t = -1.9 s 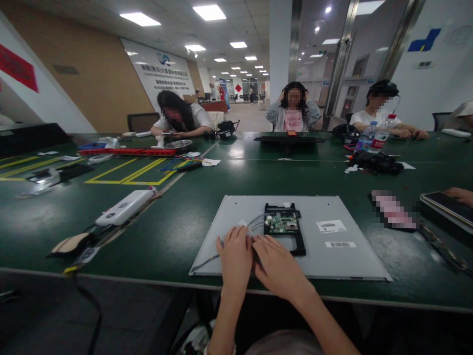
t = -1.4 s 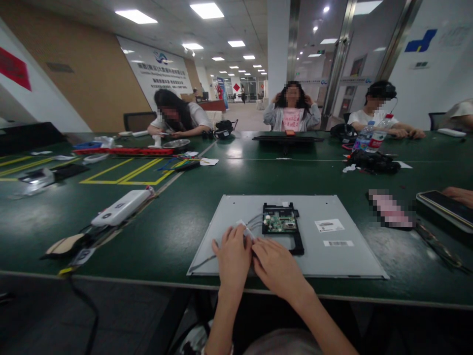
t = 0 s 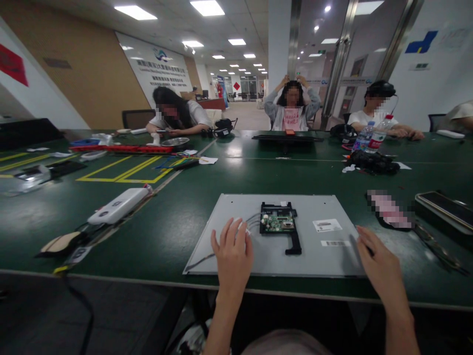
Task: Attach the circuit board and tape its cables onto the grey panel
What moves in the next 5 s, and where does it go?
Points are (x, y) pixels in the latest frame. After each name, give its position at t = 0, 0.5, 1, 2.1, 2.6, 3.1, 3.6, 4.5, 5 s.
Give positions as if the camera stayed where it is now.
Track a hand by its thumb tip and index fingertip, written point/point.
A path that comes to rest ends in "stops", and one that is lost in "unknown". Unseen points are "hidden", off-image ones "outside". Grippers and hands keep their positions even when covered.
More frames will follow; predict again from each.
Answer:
grey metal panel: (282, 233) (262, 230) (241, 227) (220, 225) (212, 222) (207, 220) stops
circuit board in black bracket with cables: (278, 220) (264, 218) (241, 216) (217, 214) (209, 212) (202, 211) (200, 209) (194, 198) (196, 199)
white tape strip: (155, 219) (155, 219) (155, 219) (155, 219) (155, 219) (155, 219) (155, 219) (155, 219) (166, 192)
left hand: (244, 237)/(248, 225) (316, 258)/(317, 241) (307, 256)/(310, 234) (293, 253)/(291, 232) (286, 254)/(287, 235) (244, 238)/(240, 222) (212, 231)/(203, 216) (205, 214)/(201, 202) (168, 210)/(168, 211)
right hand: (360, 242)/(357, 229) (336, 242)/(335, 227) (315, 250)/(305, 231) (283, 263)/(271, 241) (270, 254)/(261, 238) (255, 255)/(254, 235) (245, 257)/(247, 235) stops

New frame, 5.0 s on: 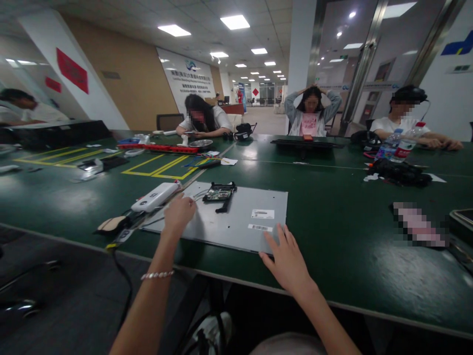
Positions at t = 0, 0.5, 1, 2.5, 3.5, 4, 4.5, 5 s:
grey metal panel: (228, 215) (228, 215) (225, 215) (236, 220) (246, 224) (248, 224) (260, 228) (276, 230)
circuit board in black bracket with cables: (220, 193) (220, 193) (220, 193) (229, 196) (238, 198) (239, 199) (247, 201) (258, 202)
white tape strip: (202, 185) (205, 172) (230, 179) stops
left hand: (196, 202)/(195, 203) (208, 184)/(213, 177) (226, 182)/(227, 184) (198, 195)/(191, 194) (200, 197)/(195, 197) (201, 197)/(195, 197) (205, 198)/(203, 200) (219, 200)/(217, 202)
right hand: (263, 253)/(266, 233) (264, 253)/(265, 234) (263, 252)/(266, 232) (296, 247)/(295, 224) (327, 226)/(331, 214) (331, 228)/(331, 215) (340, 233)/(340, 216) (352, 234)/(357, 217)

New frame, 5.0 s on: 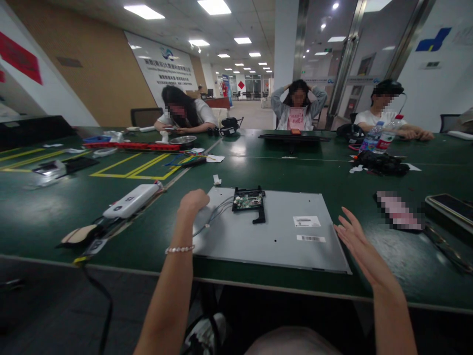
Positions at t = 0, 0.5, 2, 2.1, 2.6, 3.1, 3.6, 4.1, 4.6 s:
grey metal panel: (267, 228) (286, 228) (298, 230) stops
circuit board in black bracket with cables: (248, 201) (265, 202) (276, 204) (276, 204) (276, 204) (276, 204) (277, 204) (283, 206) (292, 214)
left hand: (205, 201)/(203, 203) (224, 209)/(221, 208) (232, 227)/(225, 215) (231, 227)/(224, 216) (228, 227)/(222, 216) (230, 227)/(223, 216) (231, 229)/(225, 216) stops
right hand: (341, 227)/(345, 210) (353, 229)/(360, 213) (366, 249)/(369, 234) (366, 249)/(368, 234) (371, 251)/(373, 237) (355, 241)/(355, 225) (289, 218)/(282, 185) (292, 217)/(286, 185) (302, 226)/(298, 194)

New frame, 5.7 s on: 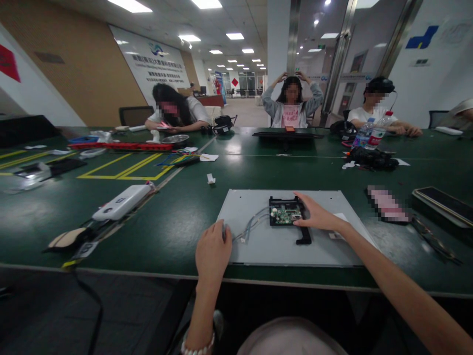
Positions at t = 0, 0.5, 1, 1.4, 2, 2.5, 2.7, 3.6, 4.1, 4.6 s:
white tape strip: (214, 180) (214, 180) (212, 180) (211, 180) (213, 178) (214, 178) (215, 178) (219, 180) (249, 186) (284, 194)
left hand: (227, 230)/(224, 222) (221, 222)/(219, 217) (215, 185)/(220, 177) (211, 183)/(212, 183) (211, 183)/(209, 184) (213, 180)/(215, 181) (213, 181)/(215, 181) (221, 180)/(225, 179) (276, 188)/(281, 183) (276, 194)/(280, 187)
right hand: (296, 224)/(294, 192) (295, 224)/(293, 194) (294, 223)/(293, 194) (293, 224)/(291, 195) (292, 223)/(290, 194) (292, 222)/(289, 197) (293, 222)/(289, 198) (296, 217)/(294, 191) (283, 194)/(278, 185) (282, 196)/(280, 193)

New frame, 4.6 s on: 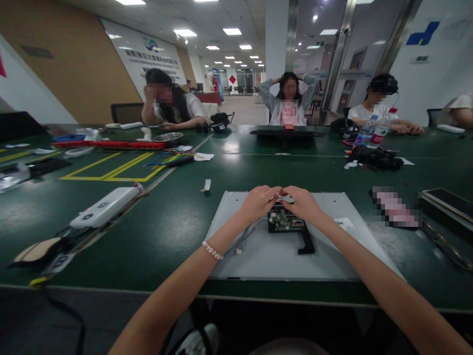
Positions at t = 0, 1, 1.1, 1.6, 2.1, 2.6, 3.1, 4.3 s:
white tape strip: (285, 198) (278, 201) (277, 201) (272, 201) (271, 200) (272, 201) hidden hidden
left hand: (276, 198)/(281, 190) (266, 203)/(268, 203) (266, 204)/(268, 203) (264, 205)/(268, 204) (265, 204)/(268, 204) (264, 204)/(268, 204) (254, 196)/(258, 192) (205, 192)/(206, 188)
right hand: (283, 200)/(280, 197) (287, 201)/(284, 202) (286, 200)/(282, 202) (278, 204)/(274, 205) (277, 204)/(272, 205) (277, 204)/(272, 205) (277, 205)/(272, 205) (295, 205)/(293, 208)

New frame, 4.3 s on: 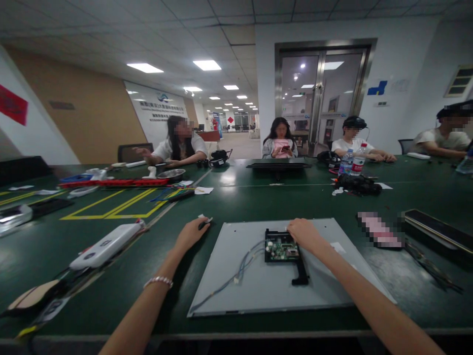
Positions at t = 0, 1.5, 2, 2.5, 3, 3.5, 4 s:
white tape strip: (204, 220) (216, 220) (252, 257) (253, 262) (252, 257) stops
left hand: (210, 224)/(210, 220) (210, 215)/(210, 215) (246, 248)/(246, 248) (247, 259)/(251, 252) (252, 266)/(255, 259) (257, 266)/(256, 257) (255, 261)/(250, 250)
right hand: (292, 231)/(291, 235) (293, 230)/(287, 227) (269, 282)/(257, 260) (260, 297)/(252, 282) (261, 291)/(255, 274) (259, 320)/(259, 281) (343, 279)/(332, 258)

